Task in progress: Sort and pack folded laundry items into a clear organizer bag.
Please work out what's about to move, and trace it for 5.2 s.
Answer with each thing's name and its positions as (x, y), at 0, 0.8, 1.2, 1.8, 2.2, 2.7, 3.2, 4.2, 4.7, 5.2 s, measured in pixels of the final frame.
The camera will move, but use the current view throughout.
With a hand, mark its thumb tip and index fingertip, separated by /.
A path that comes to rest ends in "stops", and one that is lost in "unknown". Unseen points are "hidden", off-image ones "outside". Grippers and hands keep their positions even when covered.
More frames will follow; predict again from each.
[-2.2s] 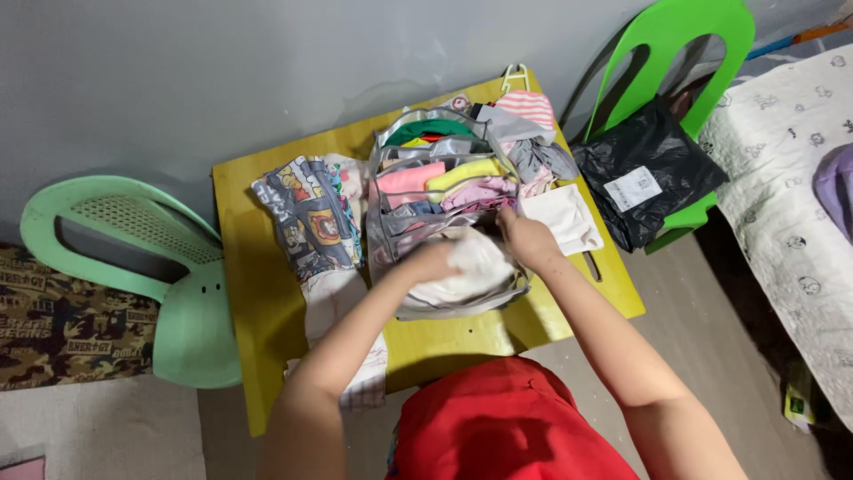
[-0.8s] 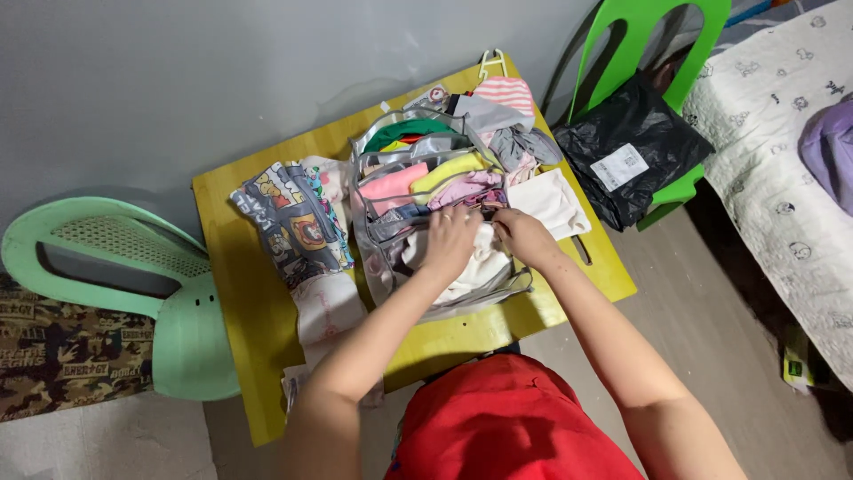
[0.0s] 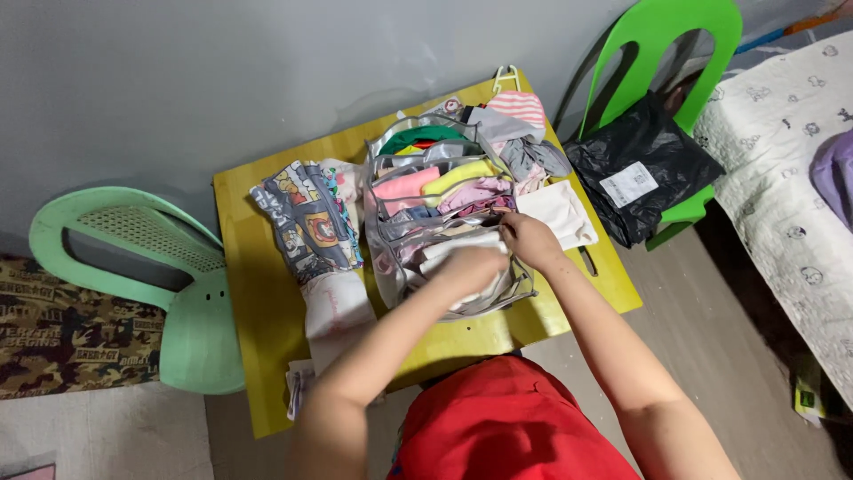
white folded garment: (464, 261) (456, 277) (457, 272) (454, 295) (451, 276) (458, 277) (449, 280) (443, 273) stops
left hand: (491, 270)/(498, 267) (441, 289)/(447, 266) (444, 299)/(444, 288) (446, 312)/(442, 292) (434, 316)/(437, 300) (443, 306)/(452, 299) (427, 282)/(428, 277) (394, 254)/(371, 254) (383, 262)/(378, 254) (366, 279)/(367, 275)
right hand: (501, 230)/(502, 228) (471, 276)/(463, 252) (469, 279)/(454, 252) (474, 312)/(454, 298) (450, 271)/(449, 255) (451, 269)/(448, 249) (462, 292)/(450, 275) (497, 233)/(516, 233) (494, 222)/(500, 228) (397, 263)/(394, 258)

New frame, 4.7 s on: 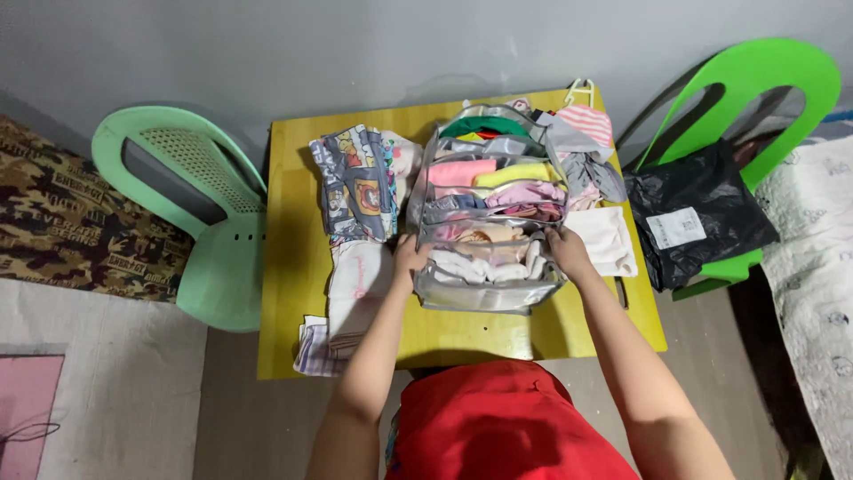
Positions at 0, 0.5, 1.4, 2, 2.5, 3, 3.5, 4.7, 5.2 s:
stack of white towels with pink lettering: (360, 280) (360, 280) (352, 299) (336, 297) (363, 308) (345, 298) (323, 257) (494, 226) (481, 228)
left hand: (427, 243)/(424, 235) (409, 256)/(410, 252) (343, 316)/(325, 302) (296, 306)/(309, 287) (349, 319)/(329, 320) (341, 316)/(324, 311) (335, 285)/(331, 261) (490, 240)/(483, 229) (415, 203)/(439, 192)
right hand: (547, 229)/(550, 235) (449, 245)/(447, 240) (361, 298)/(351, 276) (342, 270)/(339, 270) (361, 298)/(356, 272) (344, 297)/(341, 274) (334, 301)/(328, 260) (512, 235)/(496, 228) (538, 229)/(513, 221)

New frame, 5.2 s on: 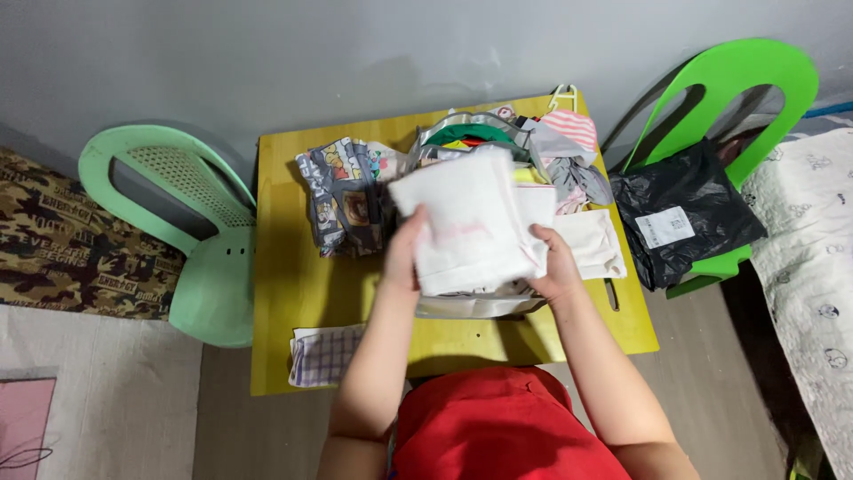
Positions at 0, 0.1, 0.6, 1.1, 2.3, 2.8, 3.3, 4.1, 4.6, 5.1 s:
stack of white towels with pink lettering: (482, 229) (486, 228) (470, 190) (467, 194) (466, 204) stops
white towel with pink lettering: (464, 221) (483, 225) (468, 187) (466, 190) (483, 311) (473, 290) (460, 280) (460, 289) (449, 288) (449, 288)
white towel with pink lettering: hidden hidden hidden hidden (462, 199) (462, 199) (462, 199) (462, 199) (462, 199) (474, 181)
left hand: (417, 208)/(440, 196) (445, 207)/(461, 204) (444, 177)/(436, 173) (453, 201)/(423, 168) (460, 328)/(475, 313) (452, 306)/(452, 304) (462, 311)/(460, 308) (469, 315)/(460, 316) (453, 259)/(471, 252) (455, 190)/(447, 186)
right hand: (537, 228)/(512, 221) (531, 228)/(505, 223) (507, 189)/(505, 177) (495, 293)/(486, 282) (484, 277)/(464, 264) (486, 278)/(466, 264) (489, 280)/(464, 264) (489, 283)/(468, 268) (494, 276)/(477, 268) (506, 284)/(496, 284)

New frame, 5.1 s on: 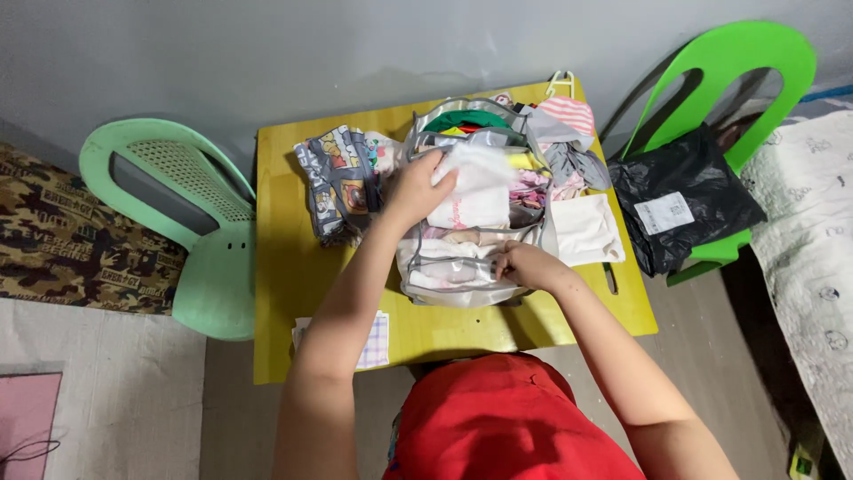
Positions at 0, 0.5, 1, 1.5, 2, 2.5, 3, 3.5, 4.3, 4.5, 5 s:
white towel with pink lettering: (473, 173) (492, 259) (486, 255) (496, 278) (510, 301) (516, 290) (484, 293) (465, 292) stops
left hand: (454, 182)/(446, 178) (493, 296)/(495, 275) (470, 261)/(477, 257) (486, 302)/(493, 285) (498, 319)/(502, 299) (504, 298)/(505, 294) (459, 296)/(471, 294) (447, 313)/(447, 309) (432, 304)/(435, 300) (444, 302)/(446, 299) (447, 311)/(447, 298)
right hand: (506, 277)/(496, 276) (496, 292)/(487, 264) (506, 269)/(488, 251) (494, 278)/(486, 265) (500, 269)/(488, 262) (507, 264)/(490, 259) (484, 277)/(482, 256) (479, 306)/(474, 280) (493, 302)/(485, 295) (493, 321)/(489, 312) (491, 315)/(489, 315)

